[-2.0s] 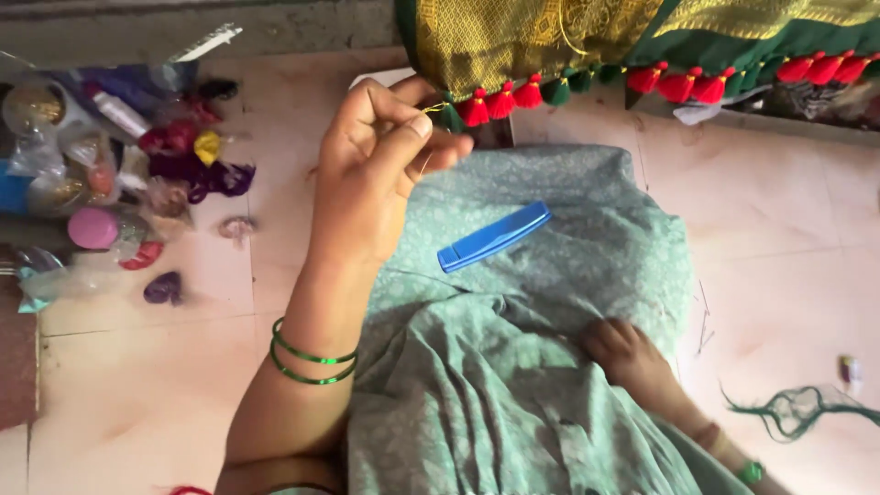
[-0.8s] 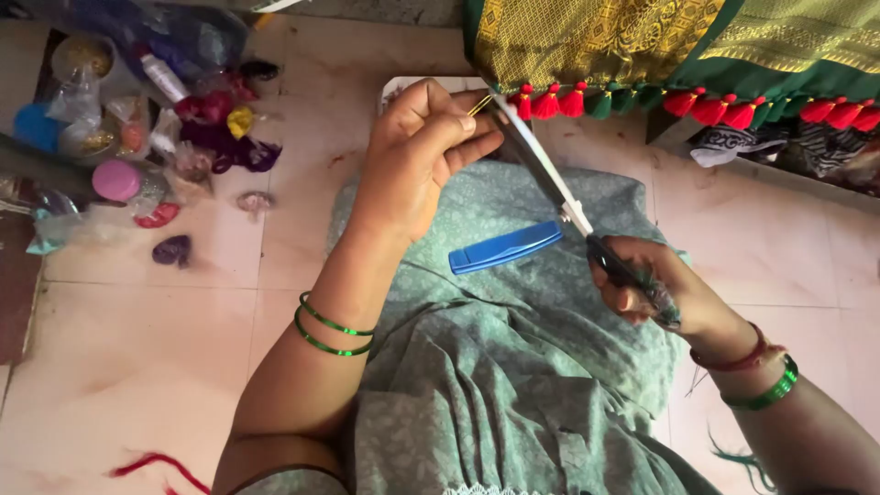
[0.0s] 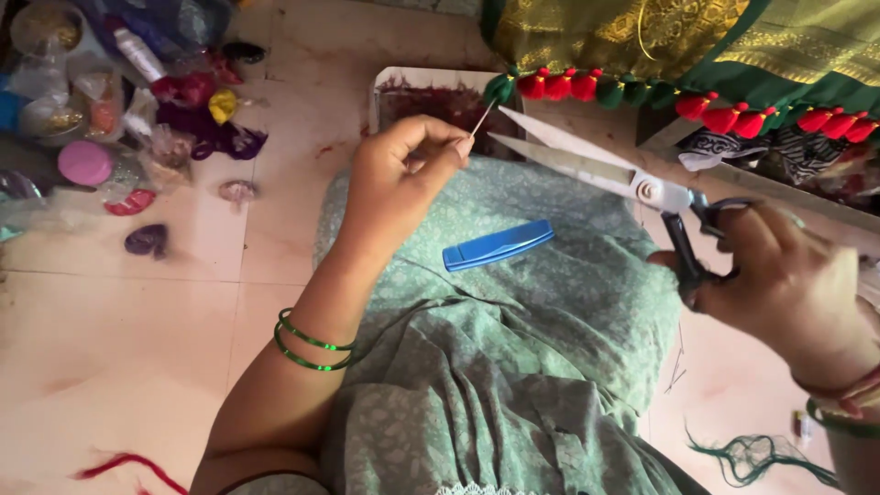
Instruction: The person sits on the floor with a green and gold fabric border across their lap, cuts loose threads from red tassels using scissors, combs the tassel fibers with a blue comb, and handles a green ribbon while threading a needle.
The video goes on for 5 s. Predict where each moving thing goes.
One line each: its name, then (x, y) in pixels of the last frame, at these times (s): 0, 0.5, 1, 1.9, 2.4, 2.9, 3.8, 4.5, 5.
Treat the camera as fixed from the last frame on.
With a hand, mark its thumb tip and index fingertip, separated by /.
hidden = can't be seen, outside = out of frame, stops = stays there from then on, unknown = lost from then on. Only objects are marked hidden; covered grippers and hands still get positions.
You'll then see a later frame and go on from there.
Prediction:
black-handled scissors: (653, 190) (666, 181) (647, 195) (541, 319) (525, 324) (545, 329) (678, 205) (655, 141) (650, 256)
sewing needle: (481, 121) (490, 132) (495, 146) (535, 254) (703, 344) hidden hidden hidden hidden
left hand: (465, 147)/(467, 146) (465, 149)/(463, 148) (468, 172)/(466, 168) (579, 299)/(585, 291) (365, 103)/(386, 64) (465, 39)/(482, 47) (508, 81)/(517, 79) (496, 95)/(506, 97) (488, 59)/(495, 24)
right hand: (660, 262)/(723, 233) (696, 254)/(738, 210) (704, 240)/(729, 230) (634, 327)/(632, 313) (694, 353)/(700, 354) (587, 353)/(581, 334) (652, 300)/(683, 279) (632, 246)/(687, 215) (644, 310)/(676, 293)

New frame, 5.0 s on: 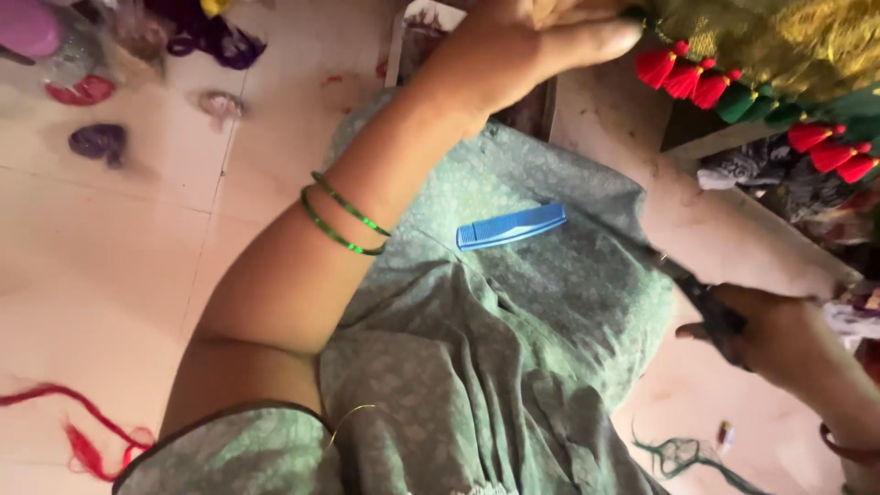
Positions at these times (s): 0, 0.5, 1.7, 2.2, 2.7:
black-handled scissors: (674, 271) (573, 362) (561, 344) (550, 321) (586, 345)
left hand: (618, 34)/outside (641, 8)/(642, 5) outside (650, 13)/(641, 40) (660, 0)/(661, 35)
right hand: (678, 327)/(714, 315) (608, 400)/(592, 360) (614, 338)/(617, 336) (582, 346)/(571, 322) (615, 396)/(620, 380)

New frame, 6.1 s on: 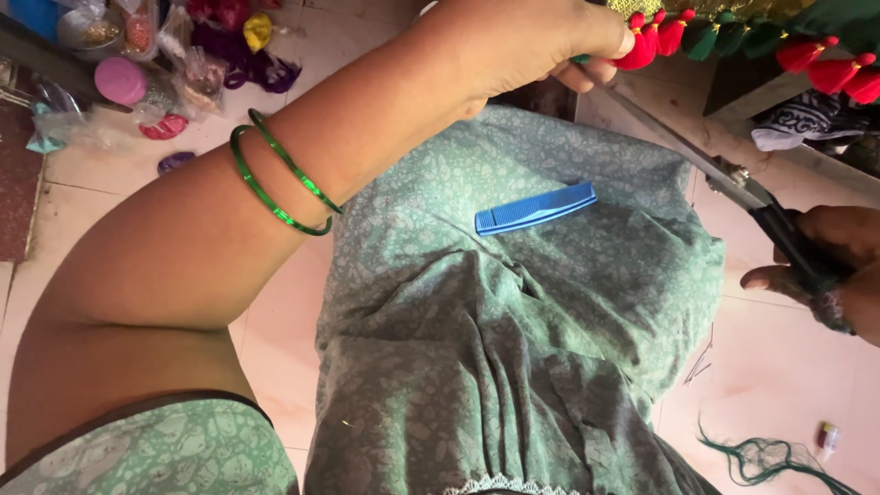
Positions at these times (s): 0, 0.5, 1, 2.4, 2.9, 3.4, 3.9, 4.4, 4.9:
black-handled scissors: hidden hidden (701, 241) (721, 400) stops
thin green thread bundle: (777, 462) (777, 462) (777, 462) (777, 462) outside outside (763, 406) (386, 276) (364, 347)
left hand: (621, 42)/(623, 50) (631, 42)/(638, 49) (652, 30)/(648, 29) (400, 117)/(396, 98) unknown

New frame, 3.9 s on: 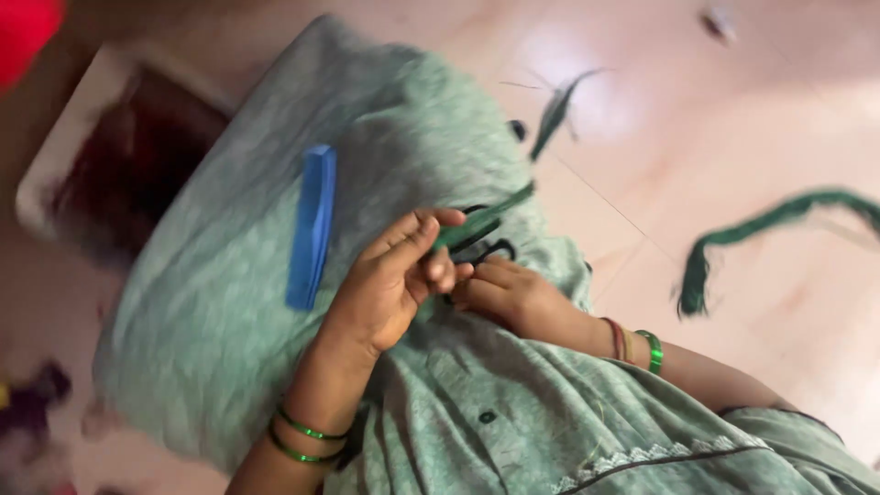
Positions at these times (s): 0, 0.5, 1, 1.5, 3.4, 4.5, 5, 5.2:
black-handled scissors: (478, 247) (478, 247) (478, 247) (478, 247) (478, 247) (426, 278) (520, 270) (516, 282)
blue comb: (311, 228) (311, 228) (311, 228) (311, 228) (442, 231) (562, 254) stops
thin green thread bundle: (495, 210) outside (302, 474) (322, 389) (193, 254) (382, 177) (356, 199) (348, 198)
left hand: (428, 217)/(466, 223) outside outside outside unknown
right hand: (470, 316)/(462, 300) (436, 242)/(424, 244) (342, 262)/(352, 255) (365, 238)/(364, 239) (323, 253)/(324, 259) (491, 275)/(472, 261) (566, 309)/(544, 284) (543, 324)/(531, 300)

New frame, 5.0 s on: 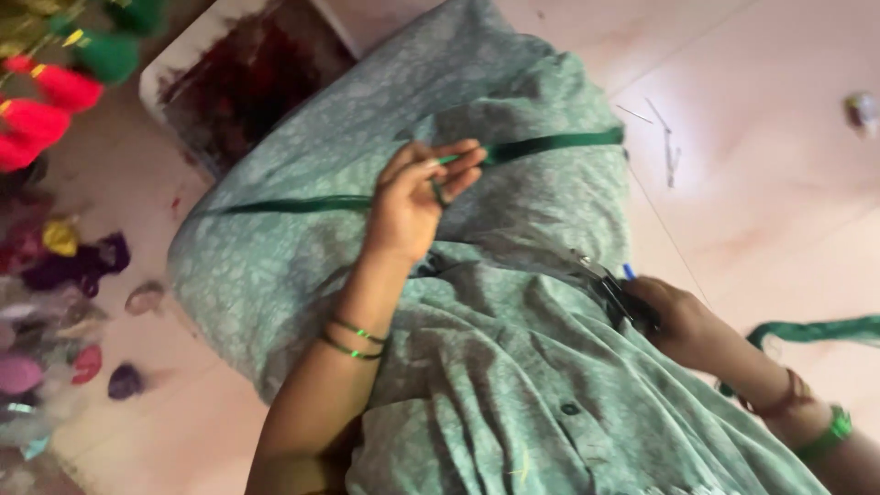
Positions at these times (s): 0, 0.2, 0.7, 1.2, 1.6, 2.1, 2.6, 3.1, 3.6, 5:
black-handled scissors: (598, 275) (596, 284) (579, 273) (562, 266) stops
thin green thread bundle: (474, 155) (467, 153) (465, 161) (521, 164) (437, 155) (256, 303) stops
thick green thread skein: (818, 330) (818, 330) (818, 330) (818, 330) (818, 330) (818, 330) (818, 330) (818, 330) outside (482, 183)
short cut green thread bundle: hidden hidden hidden hidden (500, 234) (529, 222) (668, 130) (569, 208) (577, 205) hidden
left hand: (428, 160)/(429, 170) (444, 154)/(443, 167) (450, 168)/(449, 171) (516, 183)/(514, 183) (295, 201)/(291, 188) (208, 351)/(206, 339) (540, 250)/(547, 243) (509, 192)/(512, 190) (519, 190)/(519, 187) (441, 197)/(449, 218)
right hand: (640, 325)/(622, 295) (619, 331)/(607, 305) (580, 320)/(584, 312) (530, 256)/(524, 209) (590, 231)/(573, 245) (596, 190)/(583, 216) (689, 154)/(663, 168) (786, 343)/(817, 366) (800, 344)/(799, 348) (562, 167)/(551, 143)

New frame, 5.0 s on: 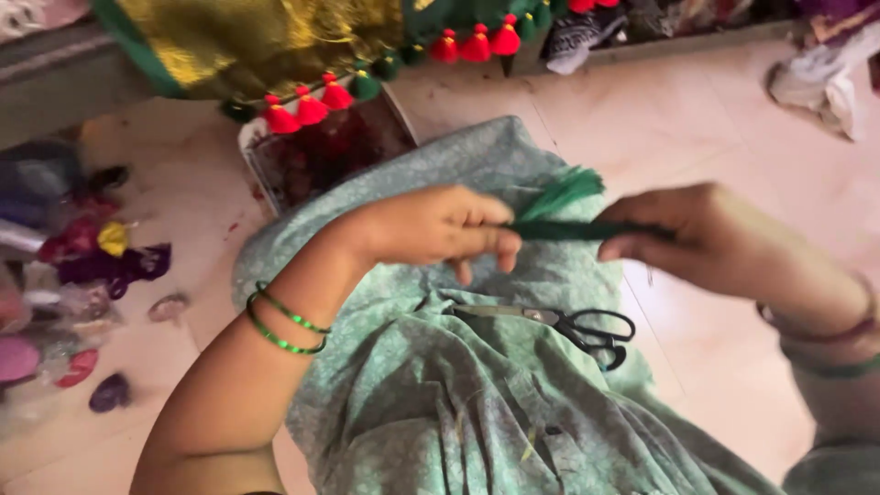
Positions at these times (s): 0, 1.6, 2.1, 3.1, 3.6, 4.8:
thick green thread skein: (564, 227) (412, 265) (441, 253) (460, 290) (503, 238) (421, 263)
left hand: (514, 235)/(507, 256) (368, 242)/(392, 266) (439, 246)/(460, 273) (473, 292)/(485, 314) (509, 297)/(485, 231) (309, 255)/(347, 276)
right hand: (607, 239)/(598, 221) outside (472, 233)/(442, 214) (489, 320)/(437, 293) (513, 259)/(507, 267) (454, 298)/(454, 293)

